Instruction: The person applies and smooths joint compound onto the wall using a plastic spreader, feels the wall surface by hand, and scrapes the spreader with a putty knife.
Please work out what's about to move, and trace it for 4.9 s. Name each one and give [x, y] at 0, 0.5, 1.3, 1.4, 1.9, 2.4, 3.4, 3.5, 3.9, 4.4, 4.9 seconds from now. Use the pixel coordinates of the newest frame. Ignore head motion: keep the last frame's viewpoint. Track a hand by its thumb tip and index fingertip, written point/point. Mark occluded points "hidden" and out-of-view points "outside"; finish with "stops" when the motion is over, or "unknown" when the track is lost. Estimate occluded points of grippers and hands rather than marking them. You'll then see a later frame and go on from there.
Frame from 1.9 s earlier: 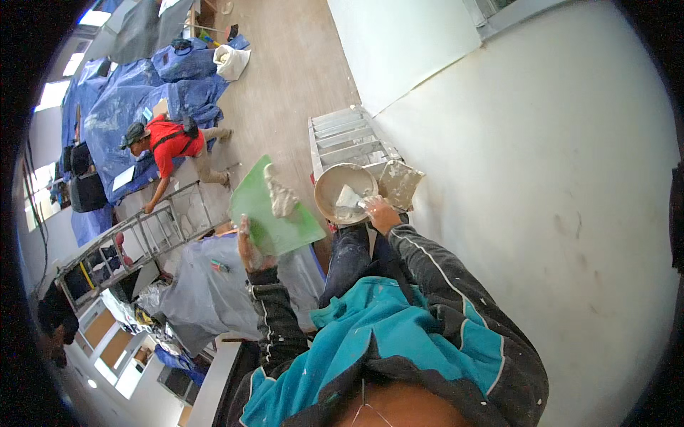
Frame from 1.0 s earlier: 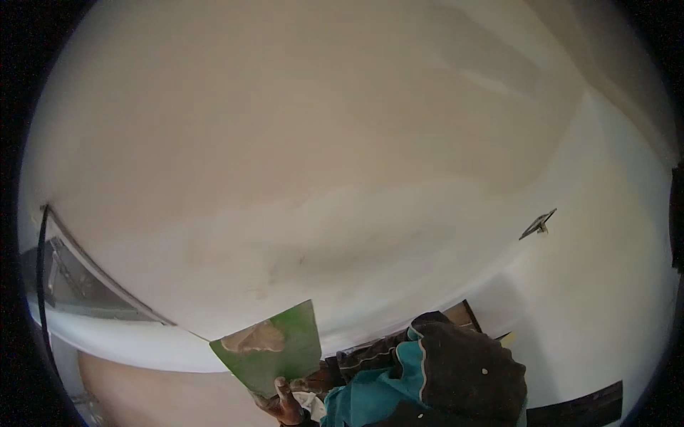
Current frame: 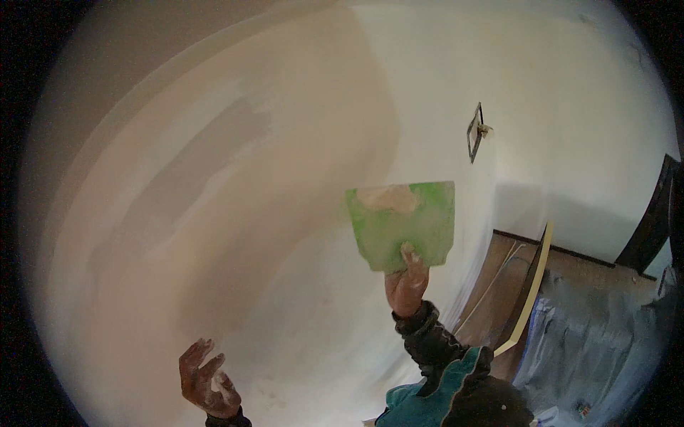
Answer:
green plastic spreader: [403, 224] [415, 205] [314, 48] [307, 51] [324, 70] outside [249, 9] outside outside [282, 42] [347, 70]
left hand: [223, 366]/[221, 359] [282, 336]/[287, 330] [297, 351]/[300, 342] [300, 361]/[302, 353] [268, 378]/[267, 369] [194, 392]/[193, 382] [190, 406]/[187, 394] [187, 407]/[182, 395] [210, 418]/[206, 405] outside/[208, 411] [226, 365]/[226, 354]
right hand: [389, 259]/[402, 240] [414, 221]/[422, 203] [348, 78]/[326, 50] [343, 75]/[312, 49] [370, 90]/[316, 63] outside [300, 32]/outside [282, 8]/outside [263, 12]/outside [339, 70]/[271, 33] [394, 105]/[341, 59]

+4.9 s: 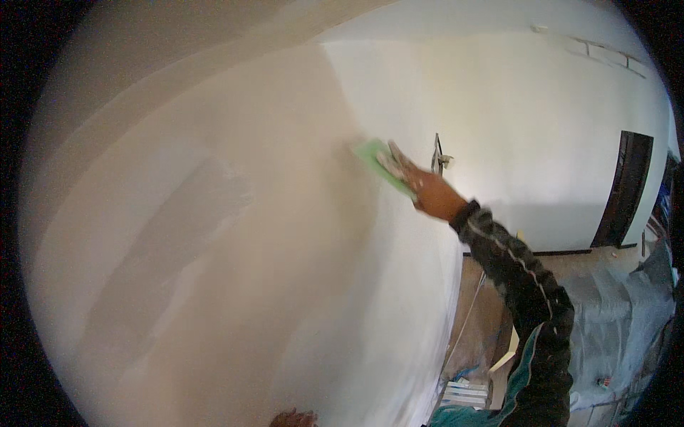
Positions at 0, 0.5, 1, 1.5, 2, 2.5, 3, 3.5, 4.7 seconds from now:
green plastic spreader: [384, 165] [329, 75] [337, 76] [381, 192] [374, 96] [331, 75] [406, 86] [345, 25] [326, 27]
left hand: [313, 423]/[309, 414] [326, 424]/[327, 418] outside outside [331, 417]/[328, 408] outside outside outside outside
right hand: [418, 192]/[384, 159] [375, 95]/[348, 71] [380, 103]/[352, 73] [412, 210]/[376, 190] [415, 126]/[383, 90] [371, 110]/[336, 75] [457, 127]/[413, 75] [409, 56]/[366, 20] [378, 76]/[336, 24]

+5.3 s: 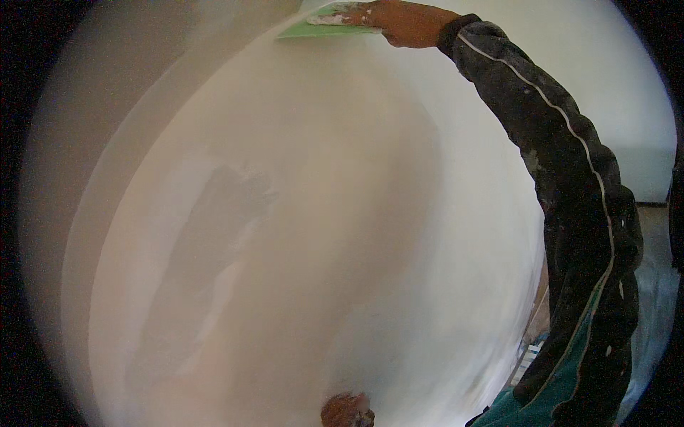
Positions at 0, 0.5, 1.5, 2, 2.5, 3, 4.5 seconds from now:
green plastic spreader: [329, 23] [408, 73] [370, 28] outside [349, 69] [350, 30] [438, 123]
left hand: [366, 405]/[366, 398] [375, 393]/[372, 385] [368, 421]/[365, 410] outside [321, 380]/[322, 369] [351, 392]/[351, 384] [350, 355]/[351, 345]
right hand: [389, 21]/[336, 7] [454, 73]/[404, 65] [425, 34]/[373, 22] outside [404, 82]/[345, 67] [393, 49]/[357, 21] [478, 131]/[432, 118]

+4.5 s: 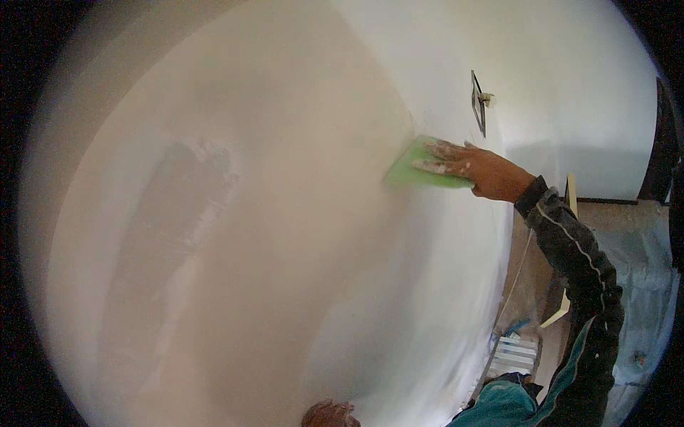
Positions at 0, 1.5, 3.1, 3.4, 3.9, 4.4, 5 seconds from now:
green plastic spreader: [429, 164] [315, 33] [377, 54] [269, 56] outside [234, 9] [339, 86]
left hand: [345, 414]/[345, 404] [346, 385]/[346, 377] outside outside outside/[317, 425] outside [222, 351]/[227, 348]
right hand: [471, 173]/[423, 161] [362, 43]/[331, 25] [406, 102]/[384, 57] [301, 104]/[293, 58] outside [299, 7]/outside [394, 109]/[330, 86]

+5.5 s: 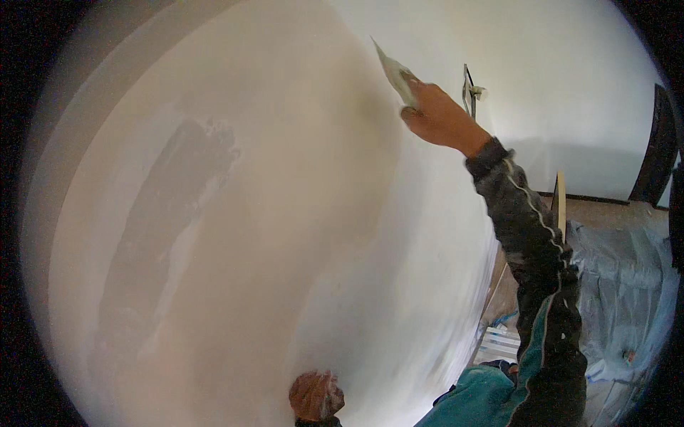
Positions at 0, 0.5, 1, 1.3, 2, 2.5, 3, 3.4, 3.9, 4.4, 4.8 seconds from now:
green plastic spreader: [397, 76] [312, 31] [344, 7] [344, 40] [436, 163] [380, 54] [362, 39] [340, 9] [331, 31] [372, 97] [439, 177]
left hand: [331, 380]/[328, 374] [330, 384]/[328, 377] [352, 389]/[351, 381] [348, 401]/[346, 394] [363, 344]/[360, 334] [354, 319]/[353, 313] [353, 297]/[352, 290] [356, 308]/[355, 302] [342, 378]/[339, 369] [324, 361]/[322, 351] [323, 351]/[320, 345]
right hand: [401, 114]/[397, 76] [372, 58]/[326, 28] [384, 15]/outside [399, 53]/[356, 32] [462, 170]/[436, 155] [391, 84]/[387, 59] [391, 57]/[360, 37] [377, 13]/[351, 0] [375, 43]/[348, 22] [410, 118]/[367, 94] [452, 193]/[436, 171]

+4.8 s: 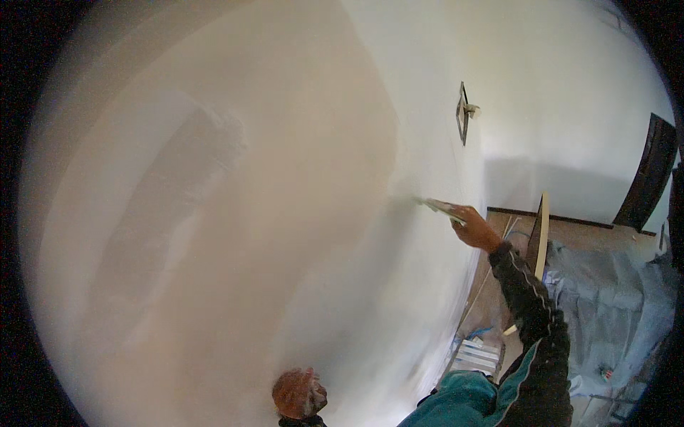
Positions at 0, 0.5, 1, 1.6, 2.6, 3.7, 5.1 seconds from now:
green plastic spreader: [442, 209] [439, 153] [342, 220] [290, 2] outside [415, 190] [462, 214]
left hand: [312, 382]/[309, 375] [296, 386]/[294, 378] [298, 402]/[296, 393] [299, 402]/[296, 392] [303, 419]/[299, 412] [268, 395]/[266, 386] outside
right hand: [454, 226]/[441, 202] [438, 187]/[442, 160] [378, 239]/[358, 194] [352, 9]/outside [356, 6]/outside [440, 215]/[416, 187] [483, 240]/[486, 191]

